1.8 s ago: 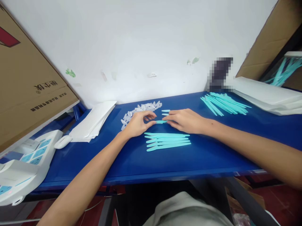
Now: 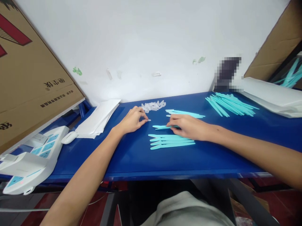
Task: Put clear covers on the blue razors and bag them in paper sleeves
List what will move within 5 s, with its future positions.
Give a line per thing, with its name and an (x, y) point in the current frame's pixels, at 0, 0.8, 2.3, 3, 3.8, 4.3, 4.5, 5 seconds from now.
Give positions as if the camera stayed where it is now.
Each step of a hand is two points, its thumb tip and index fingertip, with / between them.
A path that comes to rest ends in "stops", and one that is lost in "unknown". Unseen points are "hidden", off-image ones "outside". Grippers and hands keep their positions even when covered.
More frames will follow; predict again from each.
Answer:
blue razor: (170, 127) (171, 127) (175, 116) (177, 120) (175, 120) (173, 119) stops
clear razor cover: (148, 120) (149, 120) (154, 122) (155, 128) (148, 124) (155, 124) stops
left hand: (148, 120)/(148, 121) (149, 120)/(149, 122) (151, 121)/(152, 119) (153, 127)/(157, 129) (148, 126)/(147, 126) (154, 124)/(155, 124) stops
right hand: (172, 128)/(167, 129) (175, 128)/(171, 127) (179, 117)/(180, 119) (175, 121)/(177, 116) (180, 121)/(176, 120) (175, 120)/(170, 117) (176, 118)/(171, 117) (178, 117)/(170, 114)

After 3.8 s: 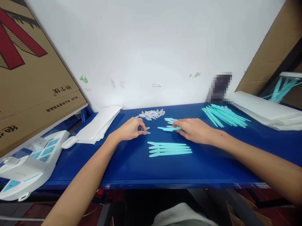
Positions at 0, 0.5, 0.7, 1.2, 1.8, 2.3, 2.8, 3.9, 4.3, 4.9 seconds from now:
blue razor: (174, 129) (171, 127) (171, 127) (172, 127) (172, 127) (168, 130) (168, 130) (170, 128) (169, 129) (168, 131)
clear razor cover: (147, 132) (154, 131) (154, 131) (154, 130) (155, 130) (155, 131) (156, 131) (159, 127) stops
left hand: (147, 133)/(146, 133) (153, 132)/(154, 132) (153, 131)/(155, 131) (154, 131)/(154, 130) (154, 131)/(155, 131) (155, 132)/(155, 131) (155, 132)/(155, 131) (158, 127)/(153, 132) (160, 128)/(153, 133) (161, 131)/(155, 135)
right hand: (177, 130)/(174, 129) (173, 128)/(169, 126) (174, 127)/(169, 126) (176, 126)/(169, 123) (175, 127)/(168, 125) (174, 130)/(163, 128) (175, 131)/(162, 129) (169, 129)/(165, 130) (168, 131)/(166, 135) (168, 133)/(164, 134)

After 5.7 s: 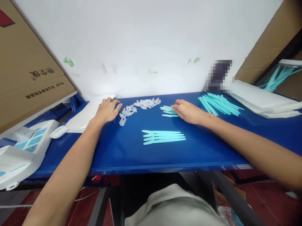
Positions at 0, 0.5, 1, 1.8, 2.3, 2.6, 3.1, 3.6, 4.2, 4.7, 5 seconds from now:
pair of blue razors: (163, 133) (163, 133) (161, 130) (166, 125) (165, 119) (165, 117) (165, 118) stops
clear razor cover: hidden hidden hidden hidden hidden hidden hidden (130, 113) (143, 116) (145, 116) (147, 116)
left hand: (122, 104)/(121, 104) (126, 107)/(126, 108) (124, 104)/(125, 108) (126, 105)/(127, 109) (127, 106)/(128, 109) (129, 106)/(130, 110) (129, 106)/(130, 109) (130, 112)/(128, 114) (143, 117)/(143, 117) (145, 116)/(148, 114) (144, 117)/(150, 116)
right hand: (173, 109)/(173, 110) (162, 139)/(155, 130) (161, 132)/(158, 130) (167, 126)/(167, 127) (166, 119)/(163, 120) (166, 119)/(164, 122) (167, 119)/(159, 117) (168, 123)/(163, 122) (167, 120)/(162, 120) stops

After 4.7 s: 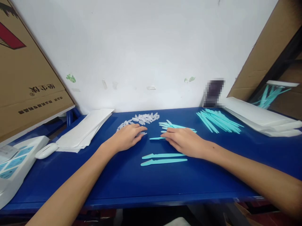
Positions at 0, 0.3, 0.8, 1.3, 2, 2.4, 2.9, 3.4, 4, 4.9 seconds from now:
pair of blue razors: (165, 138) (165, 138) (166, 138) (164, 138) (168, 137) (168, 137) (171, 137) (173, 136) (169, 139) (169, 137)
clear razor cover: (143, 133) (146, 133) (145, 136) (152, 141) (153, 140) (153, 139) (153, 138) (154, 140) (156, 141) (155, 137)
left hand: (143, 134)/(147, 130) (143, 134)/(149, 133) (141, 135)/(147, 133) (147, 139)/(147, 137) (152, 141)/(153, 138) (153, 141)/(151, 138) (152, 139)/(150, 138) (153, 140)/(151, 140) (155, 140)/(154, 141) (151, 137)/(148, 139)
right hand: (167, 139)/(161, 137) (167, 139)/(162, 138) (167, 138)/(162, 138) (168, 138)/(159, 136) (167, 137)/(164, 135) (169, 135)/(166, 133) (169, 131)/(170, 134) (169, 131)/(173, 137) (165, 134)/(169, 139) (167, 139)/(166, 140)

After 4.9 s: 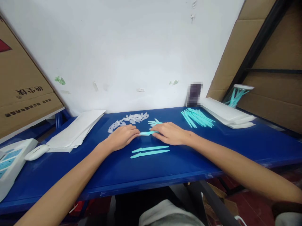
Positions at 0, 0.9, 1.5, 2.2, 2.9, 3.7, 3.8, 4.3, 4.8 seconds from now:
pair of blue razors: (156, 133) (167, 118) (164, 122) (165, 123) hidden hidden hidden hidden hidden
clear razor cover: (143, 134) (158, 116) (155, 120) (156, 119) hidden hidden hidden hidden hidden
left hand: (140, 134)/(138, 137) (113, 118)/(113, 120) (113, 120)/(113, 120) (114, 120)/(114, 121) (117, 122)/(117, 124) (149, 138)/(158, 135) (153, 139)/(160, 136) (135, 136)/(138, 136) (123, 122)/(118, 132)
right hand: (153, 134)/(153, 136) (167, 118)/(165, 120) (163, 122)/(162, 122) (167, 123)/(165, 123) (160, 135)/(160, 136) (159, 128)/(159, 131) (159, 127)/(159, 128) (157, 137)/(156, 136) (155, 144)/(153, 143)

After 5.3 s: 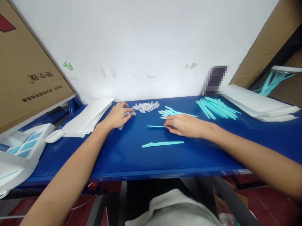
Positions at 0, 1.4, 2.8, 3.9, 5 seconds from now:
blue razor: (165, 127) (165, 122) (160, 143) (166, 135) (167, 117)
blue razor: (163, 144) (163, 144) (161, 144) (166, 136) (167, 119)
clear razor cover: (133, 113) (138, 119) (138, 111) (145, 123) (149, 121)
left hand: (132, 114)/(134, 113) (138, 119)/(139, 120) (137, 113)/(140, 115) (142, 121)/(146, 122) (147, 121)/(149, 122)
right hand: (168, 128)/(168, 132) (168, 123)/(163, 123) (164, 146)/(161, 143) (169, 137)/(173, 138) (166, 120)/(165, 122)

